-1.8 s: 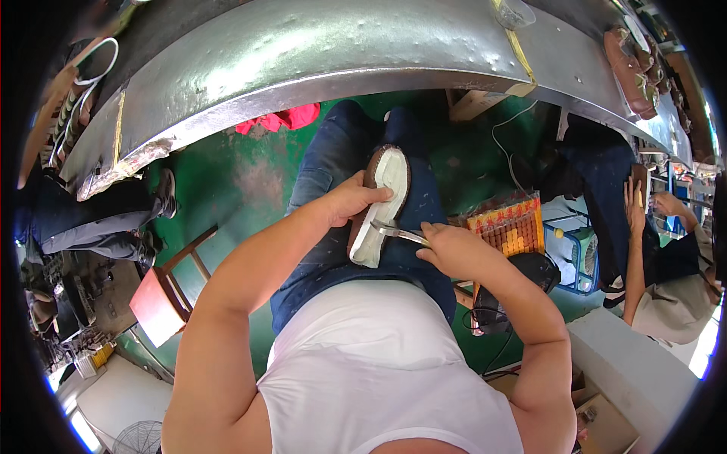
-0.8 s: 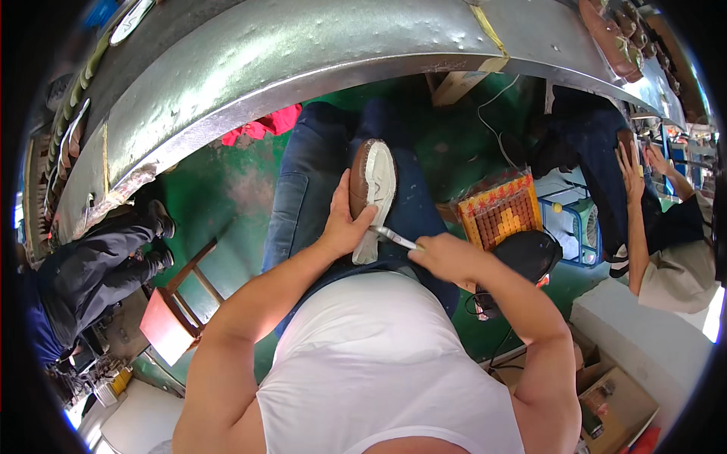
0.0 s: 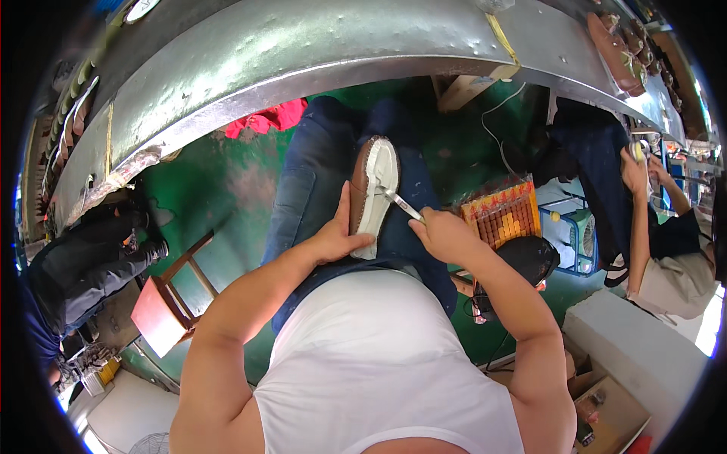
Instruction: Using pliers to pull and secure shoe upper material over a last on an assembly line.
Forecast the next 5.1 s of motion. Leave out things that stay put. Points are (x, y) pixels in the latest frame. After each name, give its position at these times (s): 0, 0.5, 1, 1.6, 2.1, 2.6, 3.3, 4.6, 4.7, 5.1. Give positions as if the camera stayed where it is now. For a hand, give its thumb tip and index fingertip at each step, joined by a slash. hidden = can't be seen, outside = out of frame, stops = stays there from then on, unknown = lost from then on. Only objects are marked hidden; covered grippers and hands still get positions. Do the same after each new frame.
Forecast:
metal lasting pliers: (406, 207) (432, 172) (462, 33) (464, 48) (462, 55) (462, 29) (457, 34) (518, 0) outside (450, 120)
brown shoe with white insole: (374, 196) (344, 194) outside outside stops
brown shoe with white insole: hidden hidden outside outside outside (317, 54) outside outside stops
left hand: (371, 235)/(343, 182) (320, 223)/(331, 181) outside outside outside (272, 116)/(300, 73) outside outside outside (364, 206)/(349, 177)
right hand: (412, 212)/(421, 215) (440, 201)/(442, 200) (469, 52)/(488, 31) (471, 59)/(493, 41) (470, 65)/(491, 45) (472, 47)/(490, 31) (467, 54)/(486, 37) (522, 16)/(538, 11) (527, 9)/(542, 5) (438, 147)/(431, 142)

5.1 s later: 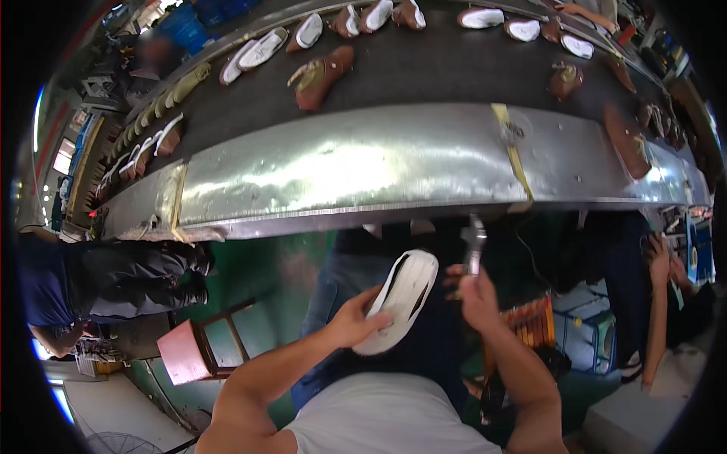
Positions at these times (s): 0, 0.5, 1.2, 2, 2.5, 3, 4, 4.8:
metal lasting pliers: (474, 250) (439, 260) (405, 314) (396, 292) (406, 284) (407, 302) (427, 286) (414, 328)
brown shoe with white insole: (398, 301) (401, 312) (365, 316) (361, 312) (379, 339) (382, 336) (390, 307) (401, 312)
left hand: (393, 318)/(385, 289) (402, 300)/(401, 279) (368, 285)/(364, 254) (367, 277)/(372, 255) (383, 354)/(374, 302) (383, 352)/(387, 295) (381, 297)/(383, 291) (393, 339)/(383, 297)
right hand: (460, 275)/(456, 268) (439, 284)/(443, 264) (400, 338)/(399, 331) (400, 306)/(404, 297) (397, 308)/(397, 298) (391, 355)/(405, 296) (405, 312)/(419, 293) (442, 342)/(437, 323)

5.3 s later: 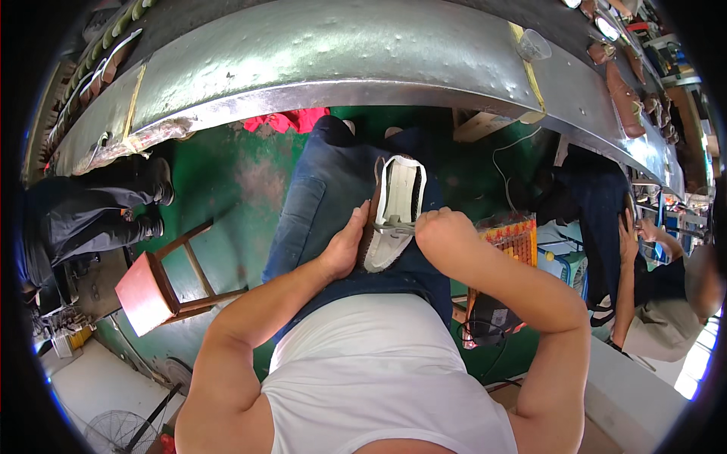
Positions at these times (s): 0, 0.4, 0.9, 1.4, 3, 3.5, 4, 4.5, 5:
metal lasting pliers: (401, 228) (399, 230) (421, 209) (412, 186) (398, 228) (412, 215) (425, 192) (403, 211) (494, 128)
brown shoe with white insole: (392, 212) (390, 200) (393, 205) (391, 205) (381, 218) (387, 215) (390, 216) (385, 219) (364, 178)
left hand: (363, 209)/(380, 202) (357, 204)/(361, 195) (378, 223)/(386, 193) (378, 231)/(377, 195) (363, 208)/(371, 194) (379, 212)/(369, 181) (385, 216)/(395, 189) (376, 246)/(363, 204) (322, 207)/(330, 162)
right hand: (437, 235)/(434, 220) (425, 240)/(422, 231) (437, 226)/(446, 223) (418, 204)/(426, 209) (410, 252)/(416, 245) (404, 237)/(411, 249) (423, 208)/(422, 225) (408, 228)/(422, 228) (491, 155)/(501, 142)

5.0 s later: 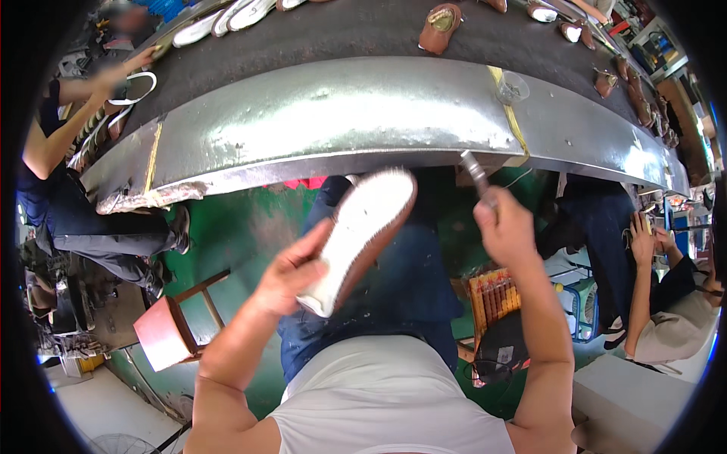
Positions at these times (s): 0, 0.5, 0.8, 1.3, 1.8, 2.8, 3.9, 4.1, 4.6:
metal lasting pliers: (478, 179) (550, 114) (553, 124) (559, 132) (550, 119) (462, 233) (465, 228) (429, 271) (411, 261)
brown shoe with white insole: (360, 239) (404, 16) (415, 28) stops
brown shoe with white insole: hidden outside outside outside (311, 41) (378, 266) (390, 261) (377, 269) (377, 270)
brown shoe with white insole: hidden outside outside outside (284, 25) (238, 101) stops
left hand: (324, 267)/(330, 226) (392, 34)/(403, 18) (335, 7)/(336, 0) outside (276, 47)/(264, 58) (356, 301)/(348, 240) (406, 240)/(400, 196) (381, 255)/(378, 211) (373, 240)/(374, 213)
right hand: (476, 207)/(487, 192) (547, 124)/(563, 122) (549, 131)/(565, 132) (555, 141)/(570, 140) (547, 128)/(564, 128) (442, 257)/(456, 238) (451, 260)/(452, 246) (428, 301)/(424, 289) (411, 287)/(409, 289)

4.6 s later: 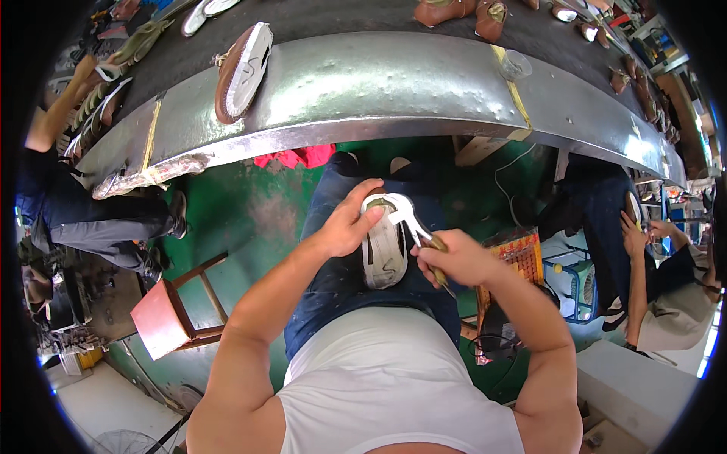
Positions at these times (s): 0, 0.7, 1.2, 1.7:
metal lasting pliers: (418, 230) (415, 225) (431, 238) (427, 212)
left hand: (380, 210)/(379, 185) (379, 206)/(391, 178) (395, 202)/(399, 183) (375, 236)/(381, 212)
right hand: (419, 257)/(416, 260) (415, 242)/(419, 242) (436, 266)/(439, 266) (406, 242)/(423, 233)

